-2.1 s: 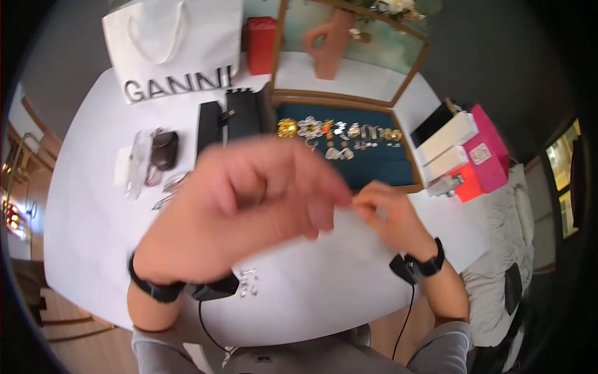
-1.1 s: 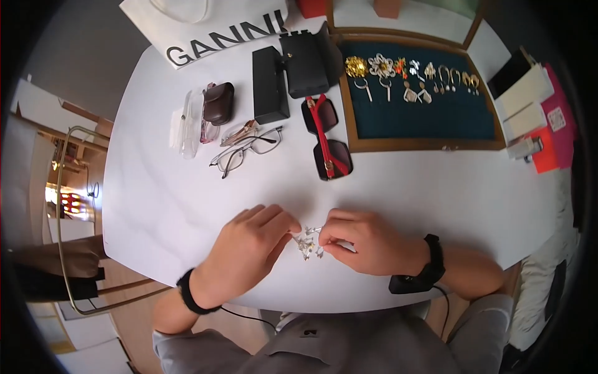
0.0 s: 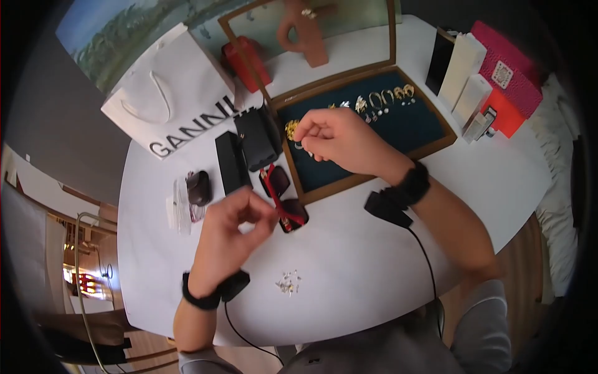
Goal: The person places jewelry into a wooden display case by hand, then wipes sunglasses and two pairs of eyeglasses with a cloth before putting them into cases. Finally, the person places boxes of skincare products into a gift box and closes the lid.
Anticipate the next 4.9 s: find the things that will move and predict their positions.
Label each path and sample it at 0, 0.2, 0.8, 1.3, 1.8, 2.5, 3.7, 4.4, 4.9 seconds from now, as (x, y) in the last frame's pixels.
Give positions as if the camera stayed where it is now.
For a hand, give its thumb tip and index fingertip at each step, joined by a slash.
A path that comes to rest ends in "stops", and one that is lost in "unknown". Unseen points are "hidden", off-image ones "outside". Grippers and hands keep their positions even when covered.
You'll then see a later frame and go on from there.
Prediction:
left hand: (271, 221)/(271, 218) (287, 158)/(287, 158) (299, 166)/(296, 163) (300, 164)/(291, 162) (297, 164)/(293, 160) (292, 172)/(299, 160) (297, 188)/(299, 166) (297, 189)/(301, 164) (271, 189)/(270, 167)
right hand: (303, 144)/(304, 147) (305, 136)/(302, 138) (311, 148)/(310, 151) (317, 150)/(314, 155) (314, 156)/(317, 161) (314, 161)/(315, 158) (315, 160)/(314, 160) (314, 156)/(313, 158) (310, 150)/(309, 154)

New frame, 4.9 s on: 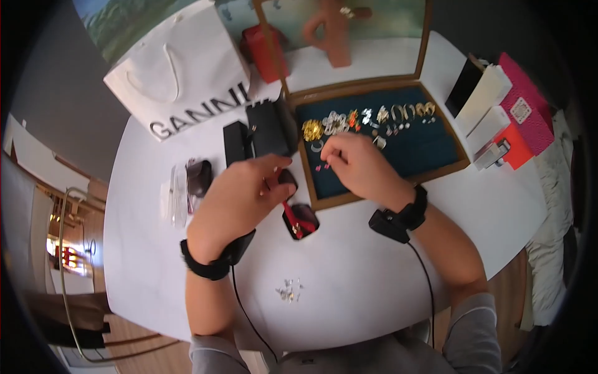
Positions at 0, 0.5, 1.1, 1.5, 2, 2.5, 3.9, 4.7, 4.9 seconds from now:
left hand: (288, 193)/(289, 169) (272, 299)/(271, 284) (273, 297)/(276, 291) (268, 295)/(269, 292) (258, 278)/(256, 277) (289, 147)/(290, 146) unknown
right hand: (331, 156)/(329, 159) (293, 279)/(291, 278) (293, 280)/(295, 280) (292, 276)/(293, 276) (285, 249)/(288, 246) (344, 136)/(336, 134) (338, 164)/(336, 161) stops

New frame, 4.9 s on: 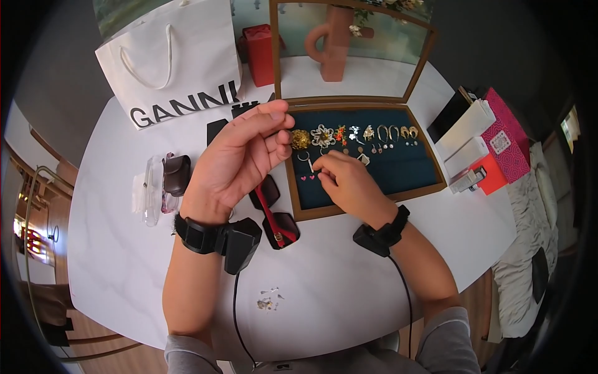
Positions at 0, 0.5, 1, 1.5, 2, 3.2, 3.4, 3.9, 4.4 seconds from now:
tiny silver stud earring: hidden hidden (321, 161) (324, 163) (332, 162) (318, 172) (318, 173) hidden hidden
left hand: (272, 113)/(285, 104) (291, 135)/(302, 125) (312, 161)/(316, 143) (320, 162)/(319, 145) (314, 159)/(313, 147) (316, 163)/(319, 156) (318, 164)/(321, 158) stops
right hand: (322, 176)/(320, 171) (335, 153)/(333, 149) (326, 164)/(324, 160) (327, 168)/(330, 159) (337, 167)/(337, 160) (330, 179)/(327, 174) stops

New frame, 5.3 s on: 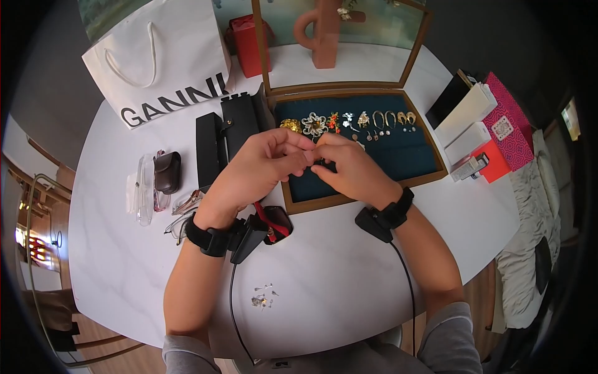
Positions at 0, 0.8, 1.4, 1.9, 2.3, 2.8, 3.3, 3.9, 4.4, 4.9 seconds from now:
left hand: (310, 155)/(313, 149) (312, 158)/(315, 152) (306, 159)/(310, 151) (306, 161)/(312, 154) (305, 161)/(311, 153) (308, 164)/(309, 157) (296, 182)/(308, 169) (298, 190)/(310, 171) (295, 188)/(306, 165) (296, 186)/(308, 163)

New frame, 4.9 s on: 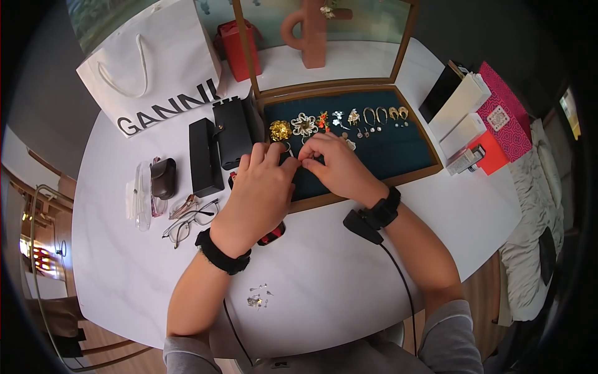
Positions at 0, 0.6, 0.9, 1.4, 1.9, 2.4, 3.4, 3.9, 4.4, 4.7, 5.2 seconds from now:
right hand: (305, 164)/(307, 160) (308, 167)/(310, 161) (307, 169)/(307, 162) (305, 169)/(307, 162) (306, 165)/(307, 158) (308, 161)/(307, 163) (310, 163)/(313, 166) (311, 163)/(313, 167) (322, 152)/(320, 149) (318, 164)/(315, 160) (315, 160)/(315, 161)

